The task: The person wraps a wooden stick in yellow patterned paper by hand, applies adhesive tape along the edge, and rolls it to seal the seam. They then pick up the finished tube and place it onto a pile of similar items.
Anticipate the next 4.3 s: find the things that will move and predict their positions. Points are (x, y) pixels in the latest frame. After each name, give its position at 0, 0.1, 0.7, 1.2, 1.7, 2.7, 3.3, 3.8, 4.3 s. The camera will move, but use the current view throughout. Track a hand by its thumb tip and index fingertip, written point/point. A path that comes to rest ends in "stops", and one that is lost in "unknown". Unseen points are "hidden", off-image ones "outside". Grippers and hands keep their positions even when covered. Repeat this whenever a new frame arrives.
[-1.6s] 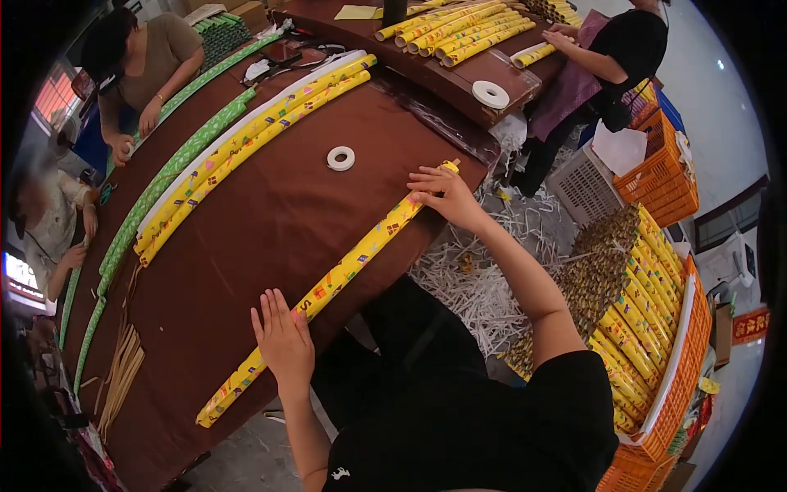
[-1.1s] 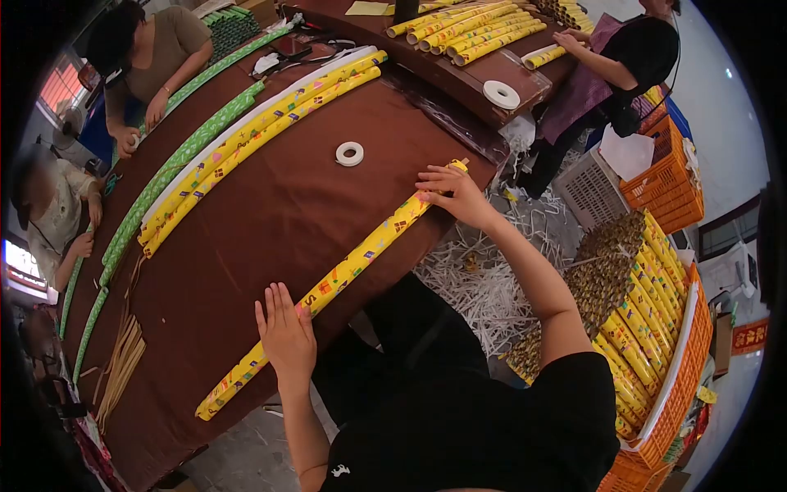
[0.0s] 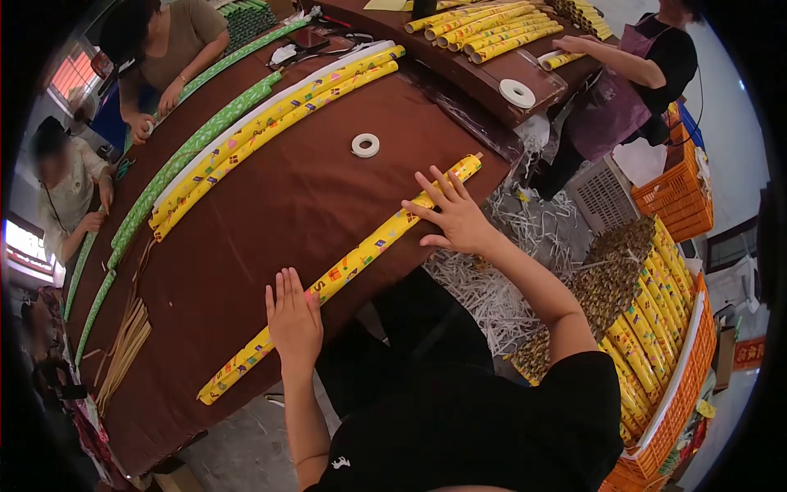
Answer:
right hand: (417, 243)/(404, 205) (411, 253)/(397, 211) (399, 277)/(388, 228) (416, 258)/(413, 213) (415, 254)/(409, 221) (409, 222)/(410, 238) (377, 247)/(380, 268) (395, 246)/(392, 260) (411, 220)/(412, 236)

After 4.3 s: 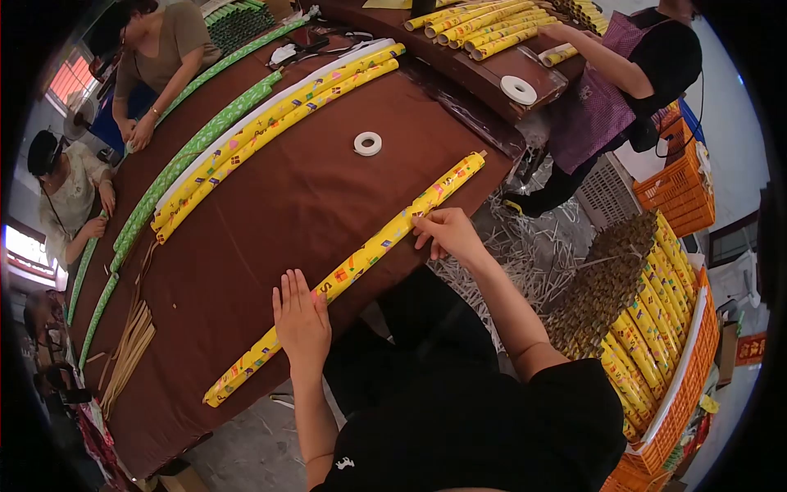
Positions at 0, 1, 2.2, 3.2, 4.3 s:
yellow patterned paper tube: (362, 261) (350, 269) (340, 277) (320, 294) (321, 295)
right hand: (415, 218)/(416, 234) (362, 260)/(392, 277) (343, 284)/(359, 302) unknown

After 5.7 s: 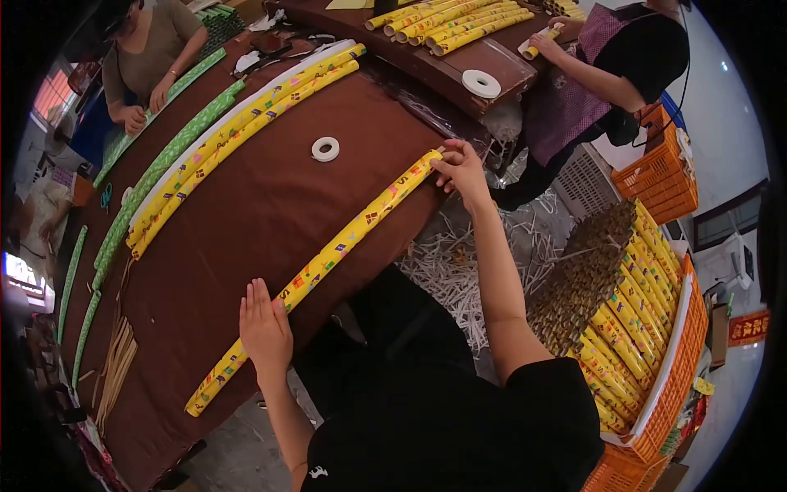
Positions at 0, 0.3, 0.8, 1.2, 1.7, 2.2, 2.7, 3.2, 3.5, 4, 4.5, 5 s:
yellow patterned paper tube: (325, 262) (322, 263) (322, 264) (322, 264) (323, 264) (294, 296) (289, 304) (304, 288) (285, 304) (285, 307) (270, 319) (278, 314)
right hand: (434, 159)/(443, 145) (434, 154)/(453, 143) (411, 177)/(458, 136) (411, 180)/(458, 138) (413, 181)/(456, 137) (415, 180)/(449, 136) (416, 177)/(451, 136) (417, 179)/(453, 137) (417, 180)/(452, 137) (418, 177)/(454, 137) (337, 261)/(313, 226) (341, 266)/(316, 250)

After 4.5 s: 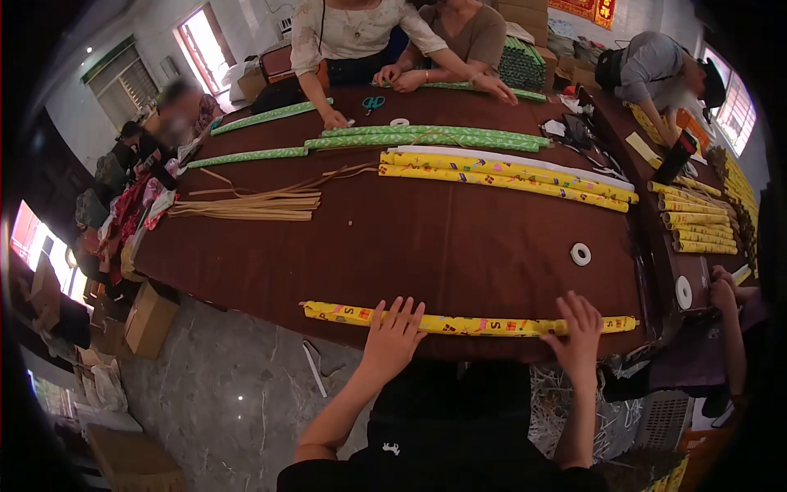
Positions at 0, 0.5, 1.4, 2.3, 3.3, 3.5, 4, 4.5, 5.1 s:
yellow patterned paper tube: (475, 326) (479, 327) (485, 326) (486, 325) (479, 331) (467, 329) (442, 330) (463, 329) (447, 329)
left hand: (421, 333)/(419, 305) (439, 339)/(438, 310) (331, 301)/(325, 283) (322, 327)/(309, 308) (325, 324)/(306, 310) stops
right hand: (548, 334)/(563, 302) (541, 339)/(543, 315) (538, 339)/(542, 315) (346, 328)/(337, 308) (339, 335)/(339, 325) (342, 336)/(340, 321) (341, 335)/(338, 318) (345, 343)/(341, 319) (409, 353)/(413, 325)

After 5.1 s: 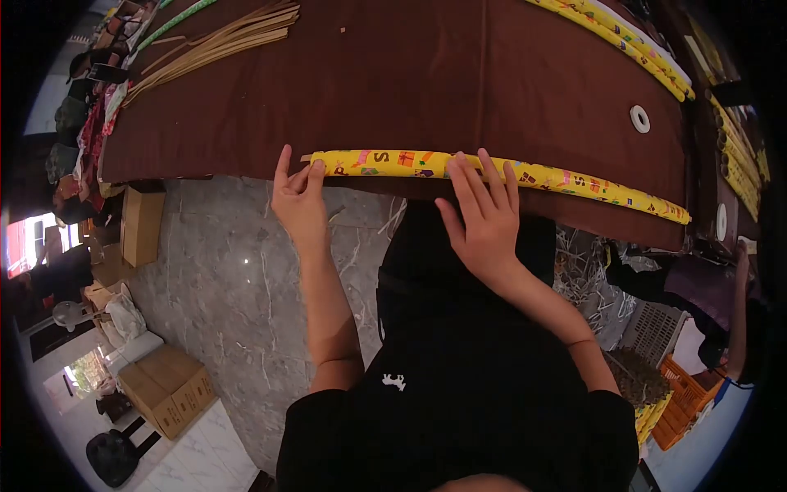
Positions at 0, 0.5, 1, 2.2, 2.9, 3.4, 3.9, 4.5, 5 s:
yellow patterned paper tube: (494, 170) (501, 172) (503, 173) (504, 173) (508, 173) (520, 174) (519, 174) (520, 172) (529, 174)
right hand: (441, 201)/(450, 160) (427, 165)/(431, 141) (431, 173)/(442, 132) (431, 175)/(459, 115) (435, 173)/(466, 113) (437, 172)/(470, 110) (483, 207)/(498, 167) (478, 219)/(494, 174) (507, 215)/(526, 175)

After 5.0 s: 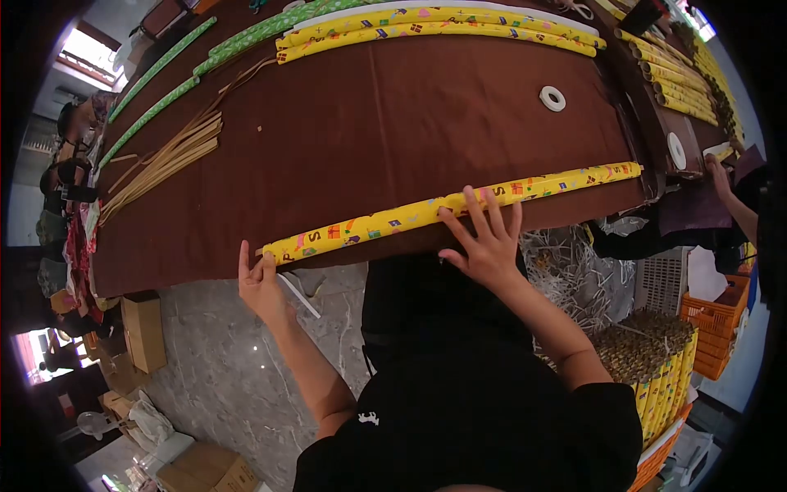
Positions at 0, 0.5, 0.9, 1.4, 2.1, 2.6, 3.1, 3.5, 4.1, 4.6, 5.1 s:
yellow patterned paper tube: (448, 205) (484, 200) (507, 218) (491, 231) (463, 189) (391, 145) (341, 93) (233, 59) (219, 73) (234, 62) (235, 79)
left hand: (267, 253)/(243, 242) (271, 249)/(234, 234) (366, 234)/(383, 201) (499, 255)/(533, 235) (447, 189)/(481, 175) (309, 92)/(325, 73) (285, 94)/(233, 88) (340, 109)/(331, 92) (336, 107)/(327, 94) (282, 134)/(305, 93) (266, 157)/(297, 92)
right hand: (438, 250)/(443, 209) (548, 208)/(549, 169) (576, 235)/(583, 203) (547, 275)/(554, 265) (540, 292)/(547, 286) (542, 311)/(556, 283) (485, 296)/(480, 266) (293, 190)/(302, 182) (249, 149)/(267, 151) (272, 163)/(275, 150) (259, 161)/(266, 152)

